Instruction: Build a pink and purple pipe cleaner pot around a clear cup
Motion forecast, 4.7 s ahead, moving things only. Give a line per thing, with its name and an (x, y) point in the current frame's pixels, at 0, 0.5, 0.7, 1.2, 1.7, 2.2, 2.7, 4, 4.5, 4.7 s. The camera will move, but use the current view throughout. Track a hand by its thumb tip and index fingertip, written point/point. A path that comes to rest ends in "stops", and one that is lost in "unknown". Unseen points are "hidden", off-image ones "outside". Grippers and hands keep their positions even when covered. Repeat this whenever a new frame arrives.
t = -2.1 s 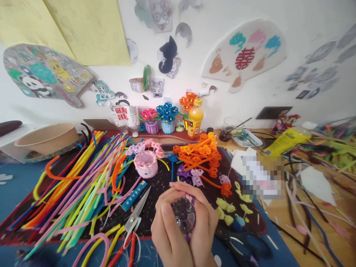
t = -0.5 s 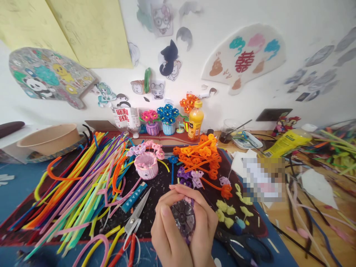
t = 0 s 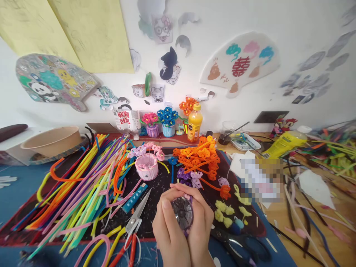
pink and purple pipe cleaner pot with clear cup: (182, 213) (183, 211) (181, 210) (181, 211) (176, 213) (160, 209) (162, 208) (175, 198) (170, 196) (167, 196)
left hand: (165, 199)/(180, 195) (168, 198)/(182, 195) (166, 197)/(181, 195) (166, 196)/(182, 198) (163, 198)/(177, 197) (144, 193)/(159, 188) (145, 192)/(161, 188) (184, 215)/(162, 180) (165, 207)/(156, 181) (168, 209)/(155, 181)
right hand: (188, 199)/(178, 189) (191, 197)/(176, 192) (189, 197)/(175, 193) (189, 198)/(176, 193) (184, 199)/(171, 192) (161, 223)/(156, 186) (170, 201)/(160, 185) (197, 205)/(180, 175) (187, 198)/(176, 173) (184, 193)/(173, 172)

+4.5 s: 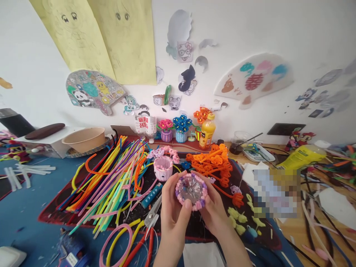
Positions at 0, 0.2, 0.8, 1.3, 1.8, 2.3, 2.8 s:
pink and purple pipe cleaner pot with clear cup: (191, 191) (188, 191) (198, 194) (193, 190) stops
left hand: (189, 198)/(179, 176) (191, 200)/(178, 177) (209, 210)/(186, 180) (200, 199)/(179, 180) (195, 199)/(176, 181) (196, 201)/(177, 182) (197, 201)/(179, 182)
right hand: (206, 194)/(194, 173) (203, 190)/(191, 172) (212, 191)/(196, 170) (209, 188)/(196, 176) (204, 186)/(195, 176) stops

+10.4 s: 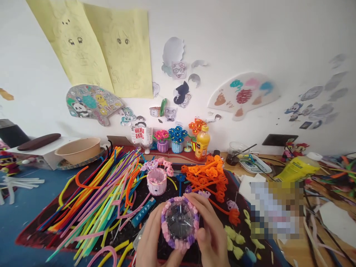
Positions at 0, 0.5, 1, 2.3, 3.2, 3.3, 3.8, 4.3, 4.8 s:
pink and purple pipe cleaner pot with clear cup: (180, 222) (182, 224) (177, 225) (175, 225) (171, 216) (170, 217) stops
left hand: (182, 239)/(169, 207) (183, 243)/(170, 210) (180, 246)/(167, 211) (173, 240)/(163, 209) (162, 229)/(154, 203) (160, 230)/(154, 204) (161, 231)/(155, 205) (161, 232)/(158, 206) (163, 231)/(158, 206)
right hand: (198, 233)/(187, 201) (198, 228)/(186, 204) (193, 223)/(181, 203) (174, 252)/(178, 205) (169, 232)/(171, 200) (168, 232)/(171, 201) (164, 237)/(168, 206) stops

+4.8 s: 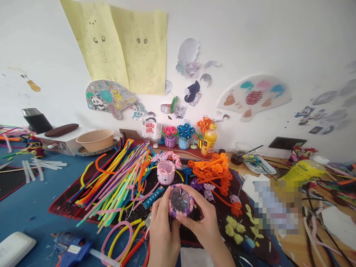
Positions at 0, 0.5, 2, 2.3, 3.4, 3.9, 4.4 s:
pink and purple pipe cleaner pot with clear cup: (180, 202) (180, 202) (180, 202) (180, 201) (190, 201) (188, 201) (182, 207)
left hand: (172, 211)/(169, 189) (173, 211)/(169, 189) (172, 211)/(169, 190) (172, 210)/(169, 190) outside/(182, 266) unknown
right hand: (177, 214)/(180, 188) (177, 214)/(180, 189) (176, 217)/(182, 187) (175, 216)/(182, 185) (178, 213)/(186, 187) (186, 197)/(194, 178) (174, 216)/(182, 188)

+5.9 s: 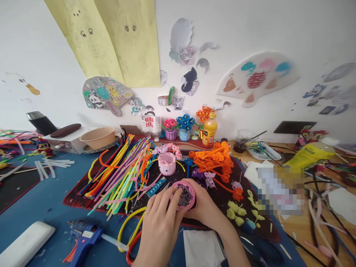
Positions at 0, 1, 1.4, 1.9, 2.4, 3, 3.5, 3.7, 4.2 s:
left hand: (181, 204)/(182, 192) (180, 198)/(174, 178) (179, 200)/(175, 181) (181, 199)/(177, 178) (178, 194)/(176, 179) (179, 194)/(179, 182) (178, 193)/(177, 181) stops
right hand: (179, 213)/(179, 185) (189, 199)/(185, 177) (188, 196)/(182, 179) (187, 196)/(180, 180) (189, 186)/(184, 178) (188, 190)/(182, 182) (184, 201)/(182, 180) (184, 200)/(181, 179) (183, 197)/(182, 178)

